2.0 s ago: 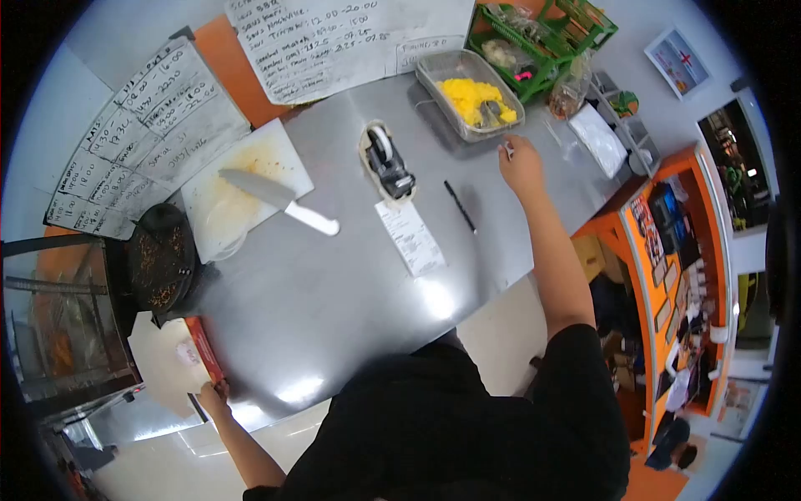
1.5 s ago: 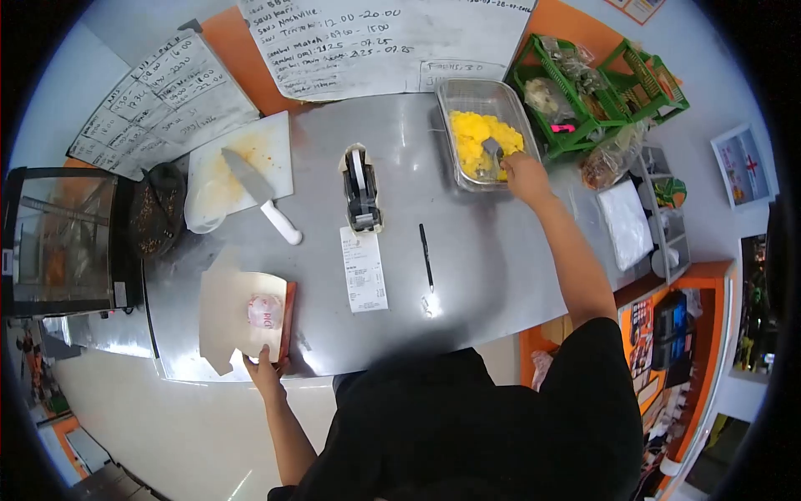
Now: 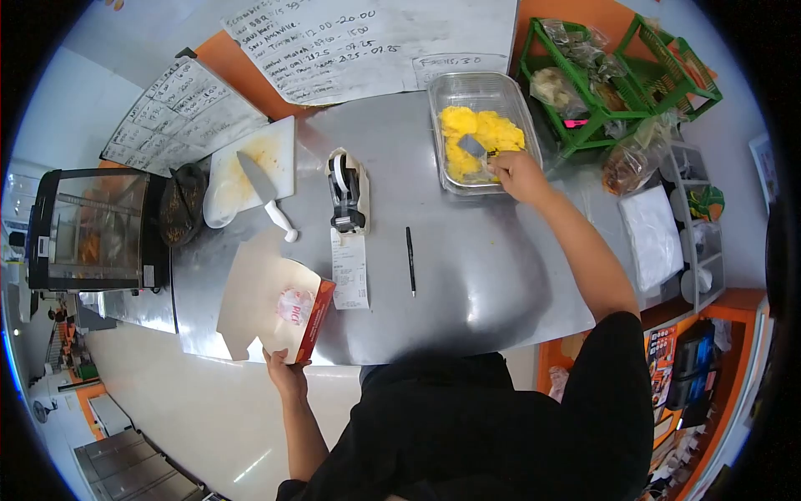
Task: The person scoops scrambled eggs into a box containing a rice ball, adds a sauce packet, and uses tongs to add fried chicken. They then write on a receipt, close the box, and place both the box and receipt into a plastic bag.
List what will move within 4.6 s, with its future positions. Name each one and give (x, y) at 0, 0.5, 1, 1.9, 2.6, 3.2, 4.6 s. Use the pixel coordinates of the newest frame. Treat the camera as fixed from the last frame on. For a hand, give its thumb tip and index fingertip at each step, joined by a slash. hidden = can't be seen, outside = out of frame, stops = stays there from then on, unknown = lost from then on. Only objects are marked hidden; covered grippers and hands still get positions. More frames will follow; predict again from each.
red and white takeaway box: (278, 309) (281, 305) (298, 296) (317, 291) (329, 292) (355, 276) (350, 284)
clear plastic tub of scrambled eggs: (483, 133) (457, 158) (458, 161) (447, 171) stops
metal serving spoon: (481, 153) (482, 182) (496, 179) (465, 202) (459, 208) (461, 204) (336, 288)
paper-wrapped rice ball: (295, 306) (298, 303) (315, 297) (333, 294) (345, 295) (371, 272) (371, 275)
portion of scrambled eggs: hidden hidden hidden hidden hidden (441, 207) (351, 310)
left hand: (283, 352)/(276, 335) (285, 353)/(275, 333) (294, 348)/(283, 326) (308, 343)/(294, 317) (318, 343)/(306, 316) (341, 323)/(321, 296) (321, 317)/(327, 302)
right hand: (494, 168)/(493, 170) (489, 174)/(499, 183) (515, 177)/(514, 186) (476, 196)/(478, 203) (471, 213)/(479, 221) (474, 197)/(475, 208) (373, 305)/(372, 298)

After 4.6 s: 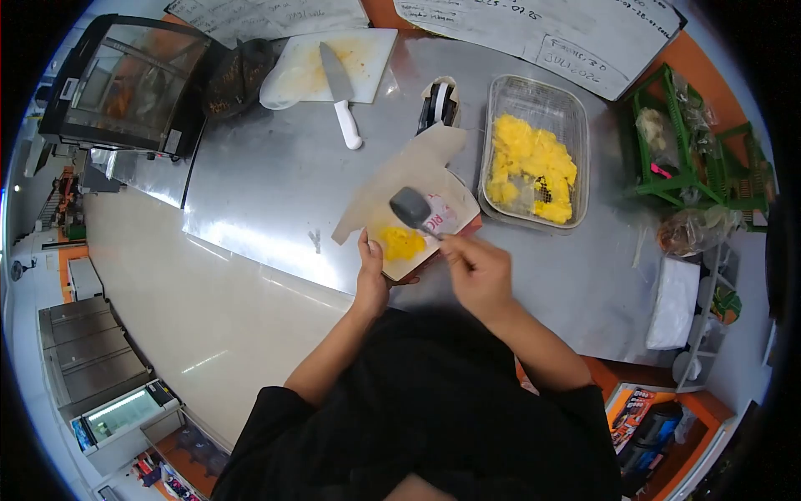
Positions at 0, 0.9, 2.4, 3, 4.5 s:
metal serving spoon: (417, 214) (543, 185) (552, 192) (552, 200) (526, 202)
right hand: (445, 248)/(445, 240) (553, 202)/(553, 200) (569, 218)/(569, 209) (561, 219)/(559, 217) (540, 215)/(541, 214)

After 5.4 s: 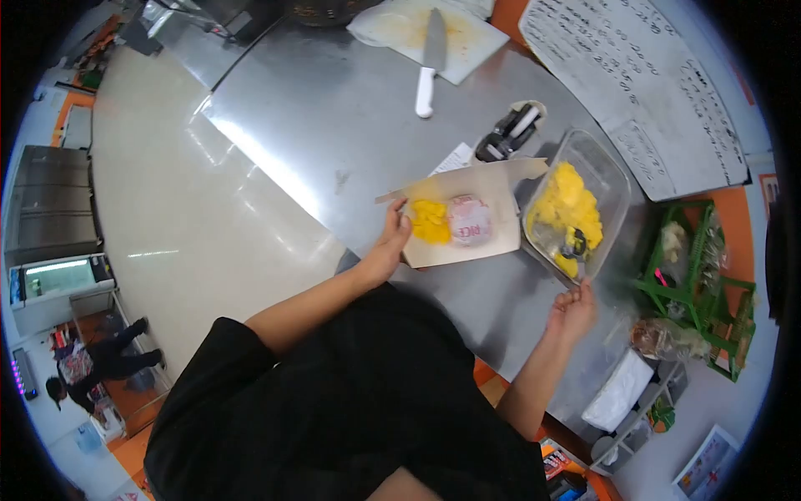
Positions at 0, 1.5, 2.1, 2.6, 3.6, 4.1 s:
red and white takeaway box: (459, 215) (460, 219) (453, 206) (437, 205) (318, 197) (286, 143)
metal serving spoon: (579, 254) (458, 240) (577, 255) (564, 234) hidden hidden
paper-wrapped rice ball: (469, 220) (477, 228) (469, 215) (456, 209) (337, 190) (295, 146)
portion of scrambled eggs: (429, 220) (425, 220) (425, 213) (409, 212) (304, 219) (267, 158)
left hand: (406, 215)/(407, 202) (400, 215)/(407, 204) (385, 210)/(403, 193) (371, 216)/(381, 201) (283, 232)/(285, 211) (253, 159)/(255, 153)
right hand: (587, 280)/(583, 284) (489, 279)/(486, 269) (584, 270)/(583, 270) (560, 252)/(569, 240) (328, 221)/(334, 181) (354, 175)/(369, 148)

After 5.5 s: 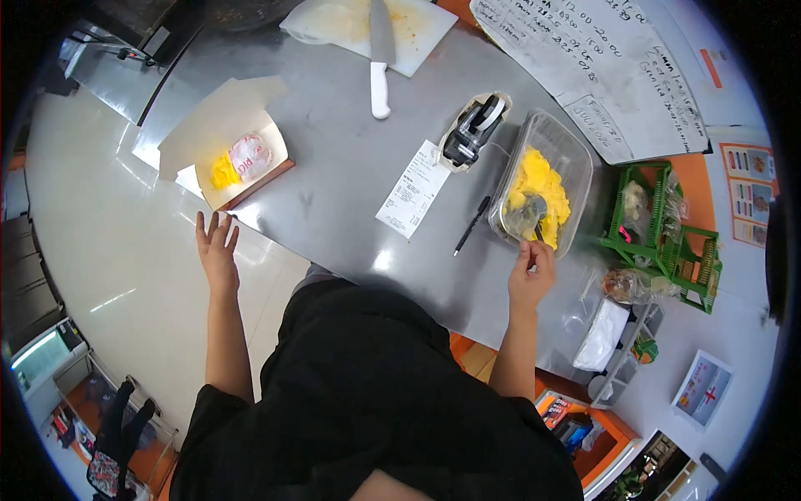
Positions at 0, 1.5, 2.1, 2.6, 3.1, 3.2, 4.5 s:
left hand: (222, 222)/(202, 213) (143, 371)/(150, 365) (167, 360)/(177, 360) (106, 406)/(111, 408) (124, 381)/(130, 377) (121, 381)/(128, 378) (91, 391)/(92, 389)
right hand: (524, 243)/(526, 248) (227, 224)/(236, 219) (71, 264)/(72, 262) (94, 297)/(95, 291) (75, 330)/(76, 325) (76, 340)/(76, 336) (91, 354)/(94, 352)

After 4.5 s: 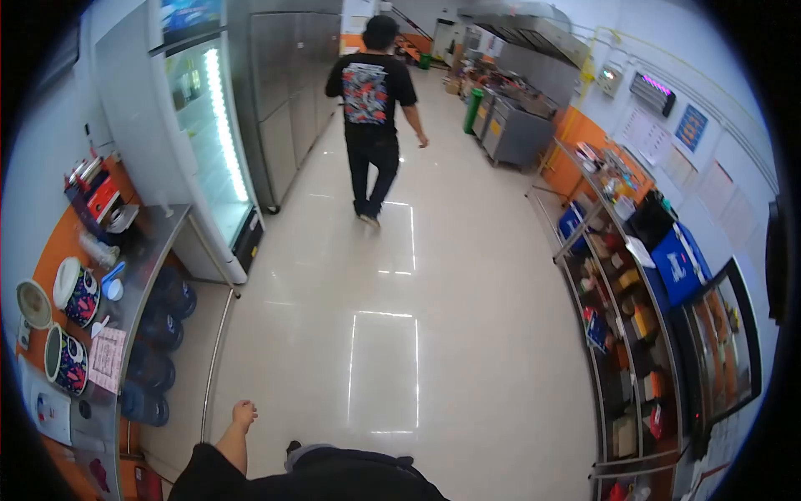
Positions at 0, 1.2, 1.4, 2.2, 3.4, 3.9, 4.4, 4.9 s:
left hand: (254, 407)/(254, 404) (574, 371)/(569, 367) (602, 381)/(597, 379) (579, 420)/(564, 423) (621, 426)/(608, 431) outside outside (680, 499)/(676, 495)
right hand: (446, 475)/(446, 478) (580, 451)/(574, 457) (588, 455)/(582, 461) (621, 455)/(615, 461) outside outside unknown

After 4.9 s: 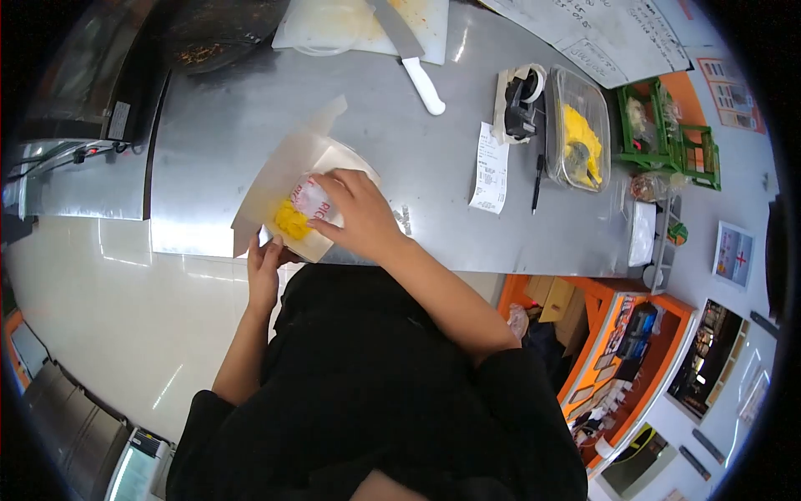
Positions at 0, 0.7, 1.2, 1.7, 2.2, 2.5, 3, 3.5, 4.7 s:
small sauce packet: hidden hidden hidden hidden hidden hidden (676, 152) (672, 129) (507, 266)
left hand: (282, 237)/(270, 221) (280, 239)/(283, 239) (347, 277)/(310, 262) (393, 280)/(330, 251) (390, 281)/(326, 255) (392, 282)/(327, 254) (399, 259)/(346, 258) (487, 263)/(450, 254) (510, 282)/(507, 268)
right hand: (317, 223)/(320, 180) (532, 246)/(536, 238) (533, 247)/(534, 244) (533, 245)/(537, 243) (532, 245)/(535, 243) (543, 244)/(545, 244) (681, 161)/(680, 159) (673, 128)/(670, 128) (527, 263)/(522, 255)

